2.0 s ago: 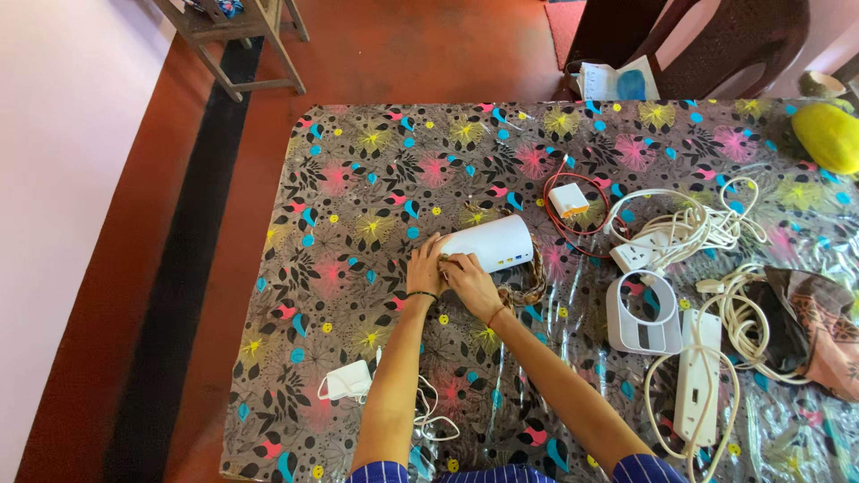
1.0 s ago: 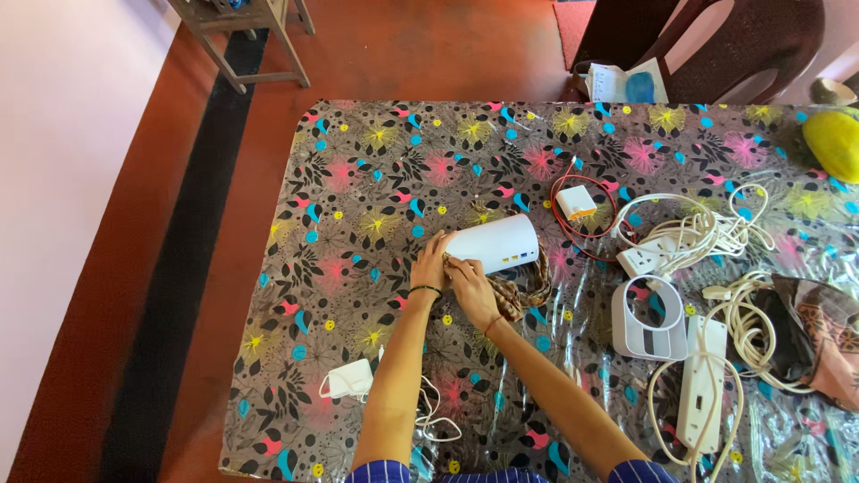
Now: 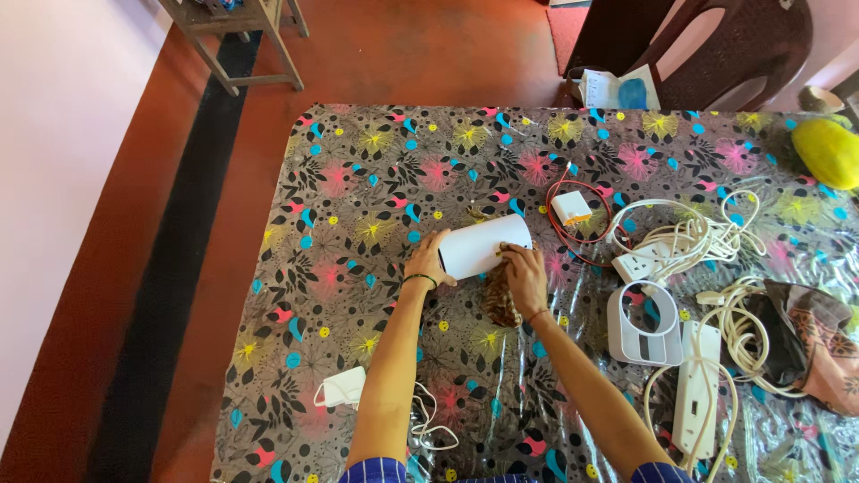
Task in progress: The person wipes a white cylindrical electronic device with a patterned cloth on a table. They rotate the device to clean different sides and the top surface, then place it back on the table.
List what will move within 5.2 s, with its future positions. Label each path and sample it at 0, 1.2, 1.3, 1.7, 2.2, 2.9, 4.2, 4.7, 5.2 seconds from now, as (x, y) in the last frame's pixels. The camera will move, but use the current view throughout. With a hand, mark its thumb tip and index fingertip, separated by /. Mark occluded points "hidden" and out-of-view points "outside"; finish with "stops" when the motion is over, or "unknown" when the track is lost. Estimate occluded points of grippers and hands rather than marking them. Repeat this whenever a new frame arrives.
white cylindrical electronic device: (485, 247) (487, 248) (488, 248) (490, 253) (489, 262) (495, 265) stops
left hand: (453, 288)/(446, 230) (457, 290)/(450, 233) (457, 290)/(451, 233) (452, 281)/(453, 243) (459, 304)/(459, 259) (466, 303)/(455, 249) (460, 295)/(455, 246) (463, 307)/(455, 249) (465, 304)/(455, 247)
right hand: (510, 263)/(507, 253) (521, 252)/(523, 238) (504, 256)/(507, 243) (455, 285)/(453, 266) (524, 253)/(528, 236) (535, 255)/(543, 252) (462, 289)/(460, 280) (524, 238)/(525, 236) (518, 266)/(522, 264)

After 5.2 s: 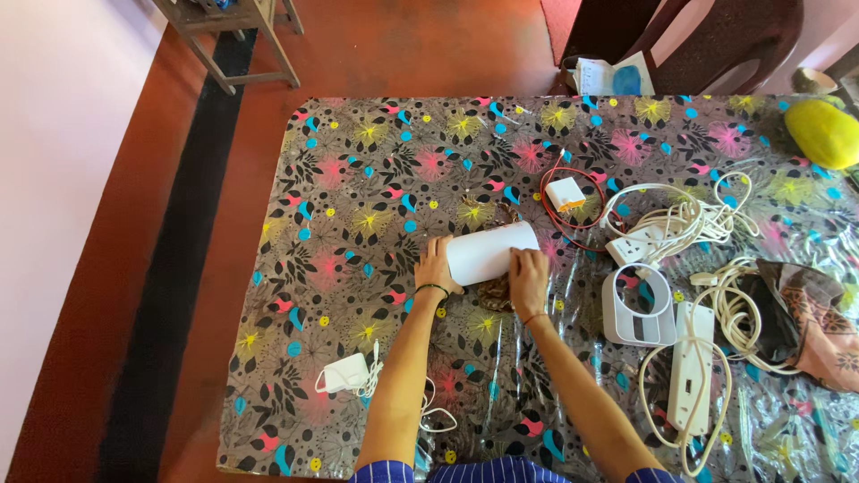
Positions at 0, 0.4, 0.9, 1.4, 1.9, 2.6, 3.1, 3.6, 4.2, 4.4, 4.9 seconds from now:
brown patterned cloth: (501, 291) (509, 289) (502, 291) (507, 293) (495, 314) (511, 321) (506, 320) (491, 307) (493, 307) (504, 303) (500, 314)
left hand: (460, 293)/(449, 237) (451, 277)/(448, 233) (459, 294)/(448, 236) (457, 292)/(446, 235) (461, 295)/(447, 237) (469, 290)/(451, 231) (471, 285)/(452, 237) (459, 292)/(455, 232) stops
right hand: (512, 255)/(516, 252) (454, 279)/(452, 268) (527, 262)/(530, 258) (459, 312)/(461, 304) (540, 269)/(548, 270) (521, 282)/(521, 263) (535, 282)/(534, 278) (488, 247)/(488, 239) (507, 249)/(502, 242) (535, 239)/(533, 235) (463, 255)/(461, 248)

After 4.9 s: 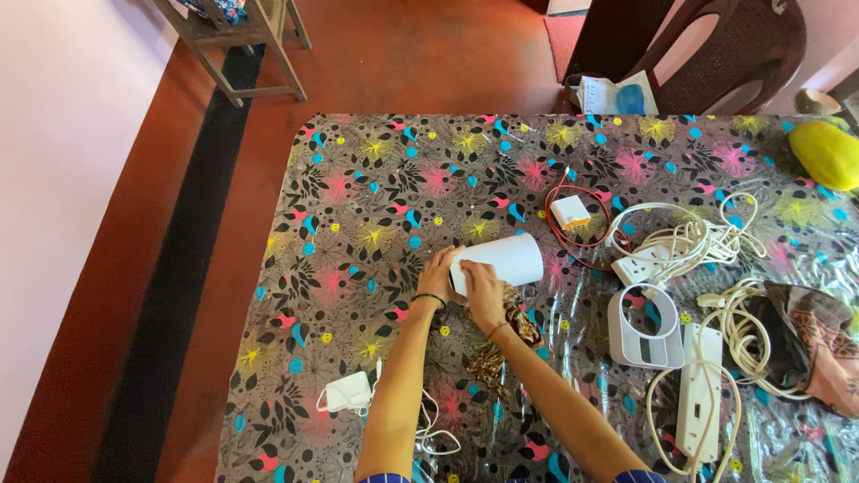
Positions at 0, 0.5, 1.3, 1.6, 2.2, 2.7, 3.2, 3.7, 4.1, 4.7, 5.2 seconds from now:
left hand: (461, 305)/(461, 248) (456, 299)/(459, 248) (467, 309)/(454, 250) (467, 307)/(453, 249) (467, 304)/(455, 252) (469, 310)/(457, 252) (479, 296)/(460, 256) (473, 307)/(463, 258) (471, 302)/(465, 248) (458, 282)/(463, 247) (456, 292)/(462, 249)
right hand: (466, 271)/(465, 264) (460, 295)/(457, 285) (518, 248)/(520, 241) (533, 247)/(534, 242) (473, 280)/(473, 274) (528, 254)/(529, 253) (557, 269)/(567, 265) (536, 292)/(537, 276) (495, 303)/(490, 294) (462, 289)/(462, 275) (472, 296)/(465, 284)

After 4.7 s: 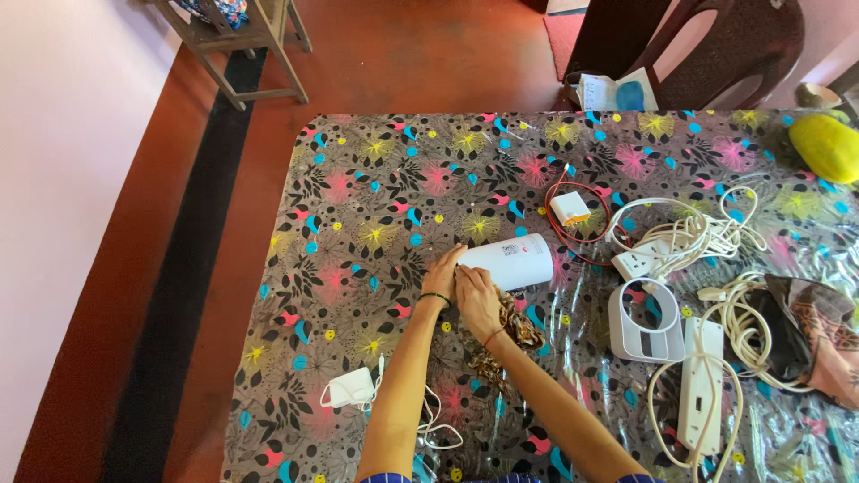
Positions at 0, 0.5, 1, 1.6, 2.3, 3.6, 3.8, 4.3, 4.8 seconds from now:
brown patterned cloth: (506, 331) (502, 335) (507, 313) (495, 326) (502, 333) (510, 326) (499, 337) (504, 333) (494, 338)
left hand: (459, 279)/(464, 244) (457, 288)/(463, 245) (472, 304)/(464, 247) (472, 302)/(463, 244) (466, 297)/(463, 247) (485, 302)/(457, 260) (485, 306)/(462, 258) (473, 298)/(462, 255) (483, 309)/(463, 258)
right hand: (462, 285)/(463, 271) (472, 291)/(465, 280) (540, 247)/(539, 242) (517, 263)/(514, 256) (472, 292)/(467, 281) (550, 264)/(549, 258) (522, 268)/(519, 259) (479, 298)/(470, 283) (497, 274)/(491, 265)

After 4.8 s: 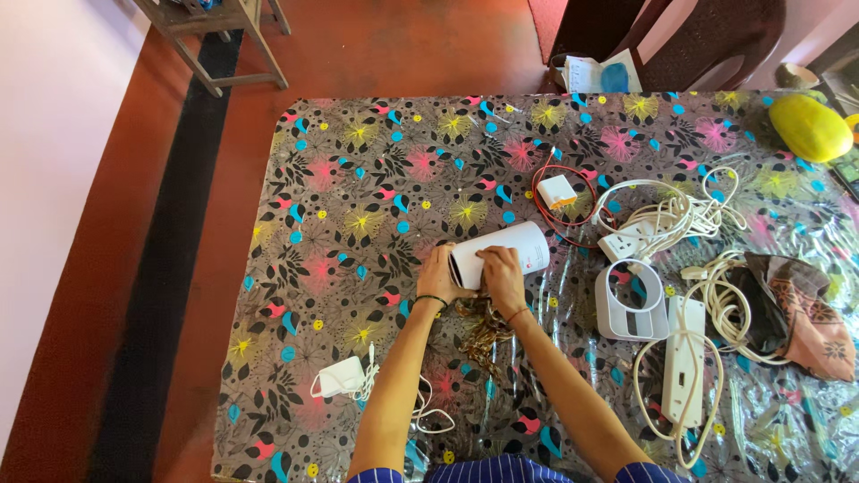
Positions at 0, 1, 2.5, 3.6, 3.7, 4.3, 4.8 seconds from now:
brown patterned cloth: (485, 325) (493, 317) (496, 308) (490, 323) stops
right hand: (486, 261)/(480, 252) (523, 247)/(515, 238) (507, 244)/(500, 238) (480, 287)/(477, 277) (492, 283)/(488, 276) (511, 277)/(513, 275) (509, 270)/(510, 265)

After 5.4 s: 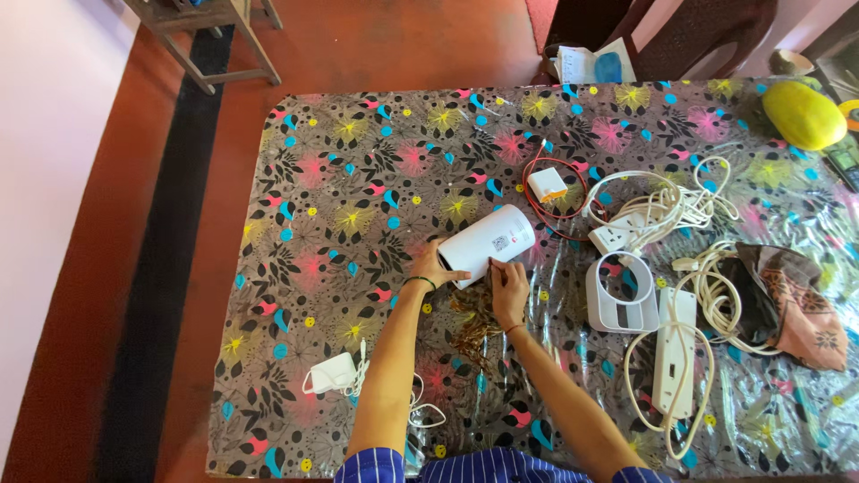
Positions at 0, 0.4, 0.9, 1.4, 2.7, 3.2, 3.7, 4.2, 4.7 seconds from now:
brown patterned cloth: (478, 317) (491, 314) (479, 318) (486, 323) (489, 314) (479, 321) (486, 305) (480, 311) (491, 306)
left hand: (471, 279)/(446, 239) (468, 277)/(441, 242) (471, 277)/(445, 243) (469, 273)/(447, 242) (451, 281)/(460, 230) (456, 287)/(460, 232) (461, 293)/(457, 235) (463, 294)/(456, 239) (462, 279)/(454, 238)
right hand: (494, 265)/(497, 263) (453, 306)/(448, 301) (499, 254)/(499, 248) (472, 289)/(469, 283) (457, 263)/(460, 258) (472, 266)/(472, 260) (492, 247)/(491, 243) (497, 246)/(498, 236) (460, 268)/(452, 253)

